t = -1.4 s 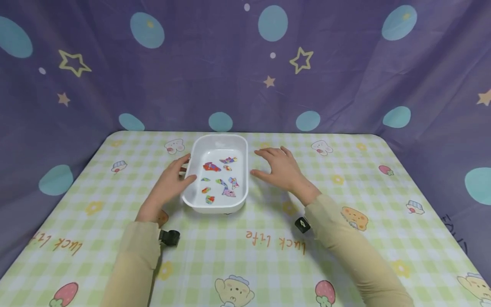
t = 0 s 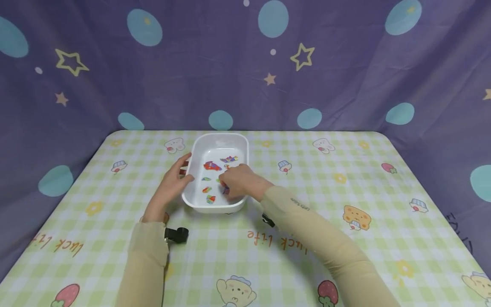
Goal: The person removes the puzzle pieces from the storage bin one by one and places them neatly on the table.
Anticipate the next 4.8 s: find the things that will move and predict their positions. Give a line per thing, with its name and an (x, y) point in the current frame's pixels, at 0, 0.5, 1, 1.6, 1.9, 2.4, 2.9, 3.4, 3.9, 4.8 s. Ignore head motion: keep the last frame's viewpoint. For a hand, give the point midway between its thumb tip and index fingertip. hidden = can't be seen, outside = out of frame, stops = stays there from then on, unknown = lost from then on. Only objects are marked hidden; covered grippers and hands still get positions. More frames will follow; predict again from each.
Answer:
lilac triangular puzzle piece: (226, 190) (225, 189) (225, 188) (226, 176) (237, 161) (256, 153) (266, 149) (270, 154) stops
right hand: (222, 192) (222, 192) (221, 190) (220, 176) (230, 162) (248, 152) (258, 150) (265, 153) (265, 155) (261, 150)

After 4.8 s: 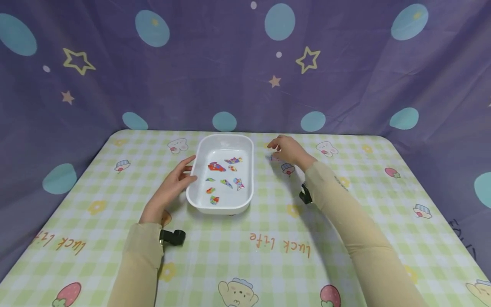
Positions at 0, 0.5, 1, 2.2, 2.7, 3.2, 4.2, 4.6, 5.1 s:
green and blue puzzle piece: (226, 182) (226, 182) (226, 182) (226, 182) (223, 180) (223, 180) (229, 164) (246, 152) (269, 152)
right hand: (264, 151) (244, 148) (221, 166) (219, 183) (218, 181) (219, 182) (224, 164) (240, 151) (261, 153)

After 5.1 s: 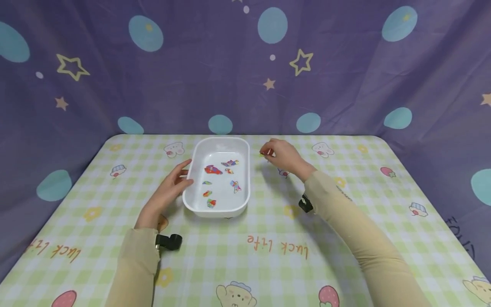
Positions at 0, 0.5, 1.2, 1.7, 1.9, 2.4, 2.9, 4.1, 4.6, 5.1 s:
green and blue puzzle piece: (264, 154) (277, 157) (283, 161) (284, 161) (284, 160) (286, 161) hidden (287, 161) stops
right hand: (257, 155) (270, 158) (280, 160) (281, 160) (280, 160) (282, 159) (267, 155) (226, 168) (225, 183) (230, 186)

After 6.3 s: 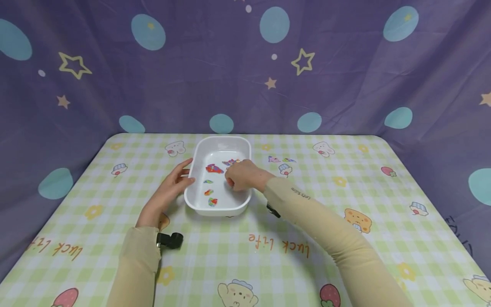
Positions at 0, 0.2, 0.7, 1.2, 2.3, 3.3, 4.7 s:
small purple puzzle piece: hidden hidden (231, 186) hidden (248, 159) (282, 156) (301, 161)
right hand: (230, 187) (228, 187) (229, 188) (228, 187) (241, 161) (275, 158) (294, 162)

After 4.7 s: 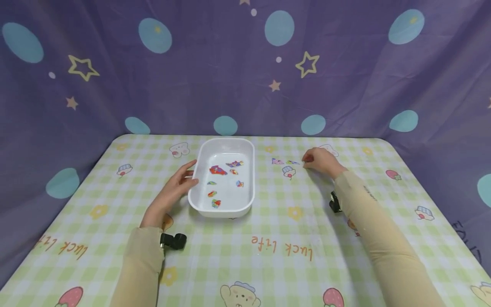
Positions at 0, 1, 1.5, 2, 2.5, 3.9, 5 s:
purple multicolored puzzle piece: (234, 164) (234, 164) (234, 164) (234, 164) (233, 163) (231, 164) (262, 151)
right hand: (298, 164) (271, 153) (246, 153) (230, 160) (230, 162) (226, 166) (253, 153)

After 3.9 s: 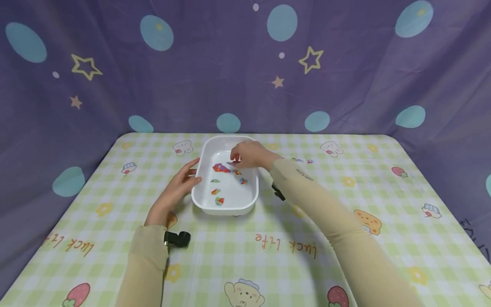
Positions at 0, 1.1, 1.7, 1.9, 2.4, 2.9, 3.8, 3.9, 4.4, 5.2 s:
purple multicolored puzzle piece: (234, 162) (264, 149) (289, 149) (295, 151) (312, 155) (318, 160) (320, 161) stops
right hand: (229, 164) (256, 151) (281, 152) (287, 153) (303, 156) (312, 160) (314, 161) (314, 161) (308, 153) (267, 151)

